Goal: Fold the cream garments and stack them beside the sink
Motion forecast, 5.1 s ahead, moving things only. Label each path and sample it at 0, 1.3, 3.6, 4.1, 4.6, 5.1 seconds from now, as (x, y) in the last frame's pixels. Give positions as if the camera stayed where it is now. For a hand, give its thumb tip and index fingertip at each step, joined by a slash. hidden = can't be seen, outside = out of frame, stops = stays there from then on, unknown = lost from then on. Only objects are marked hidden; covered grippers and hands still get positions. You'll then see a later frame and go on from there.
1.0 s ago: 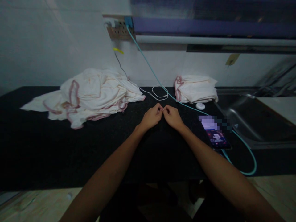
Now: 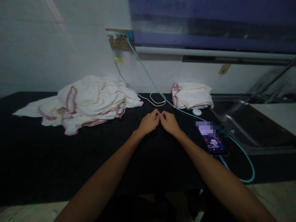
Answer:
cream garment with pink trim: (84, 105) (84, 105) (134, 137) (144, 133) (138, 166) (133, 161)
left hand: (159, 116)/(160, 118) (158, 116)/(160, 117) (136, 90)/(160, 113) (154, 122)/(156, 122) (163, 128)/(157, 147) (147, 159)/(150, 159)

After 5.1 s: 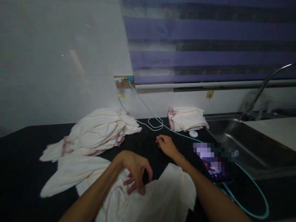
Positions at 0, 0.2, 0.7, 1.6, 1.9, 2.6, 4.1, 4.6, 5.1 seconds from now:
cream garment with pink trim: (129, 199) (134, 198) (131, 187) (134, 180) (130, 176) (129, 183) (145, 176) (137, 156) (139, 156)
left hand: (144, 194)/(148, 193) (153, 186)/(156, 185) (132, 129)/(128, 128) (152, 152)/(147, 155) (137, 128)/(139, 122) (163, 148)/(163, 146) unknown
right hand: (157, 139)/(156, 145) (158, 138)/(157, 144) (155, 139)/(155, 142) (179, 130)/(182, 125) (161, 134)/(162, 131) (160, 138)/(158, 138) (152, 150)/(150, 149) (150, 148)/(160, 156) (158, 139)/(159, 141)

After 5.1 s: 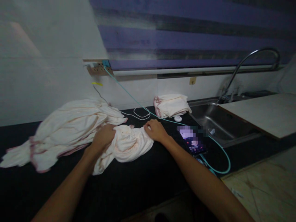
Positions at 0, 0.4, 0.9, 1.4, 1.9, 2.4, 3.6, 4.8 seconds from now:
cream garment with pink trim: (125, 144) (126, 145) (130, 146) (129, 147) (129, 147) (122, 148) (119, 150) (121, 151)
right hand: (144, 127)/(145, 128) (143, 131)/(145, 125) (145, 130)/(147, 130) (142, 128)/(145, 134) (141, 129)/(145, 136) (138, 138)/(136, 135) (144, 136)/(138, 130) (146, 140)/(139, 131)

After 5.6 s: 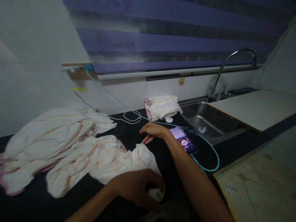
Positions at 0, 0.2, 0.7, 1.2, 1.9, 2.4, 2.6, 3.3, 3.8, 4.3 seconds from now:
cream garment with pink trim: (109, 162) (110, 162) (112, 162) (116, 162) (118, 156) (117, 166) (121, 165) (122, 161) (122, 157) (121, 160)
left hand: (156, 217)/(157, 200) (164, 200)/(165, 190) (155, 164)/(155, 161) (165, 181)/(172, 160) (145, 148)/(139, 156) (141, 155)/(132, 159) (135, 149)/(127, 149) (144, 167)/(142, 169) (122, 168)/(120, 162) (167, 196)/(168, 175)
right hand: (139, 136)/(138, 135) (138, 142)/(136, 136) (150, 130)/(147, 130) (150, 125)/(149, 122) (144, 136)/(145, 130) (151, 135)/(146, 129) (153, 139)/(152, 135) (152, 141)/(152, 135) (152, 136)/(152, 133) (146, 132)/(149, 130)

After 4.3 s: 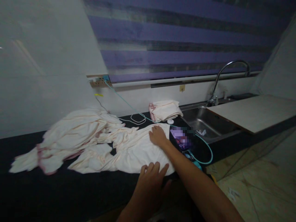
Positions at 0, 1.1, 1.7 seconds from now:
left hand: (167, 182)/(169, 167) (188, 203)/(193, 187) (132, 173)/(144, 168)

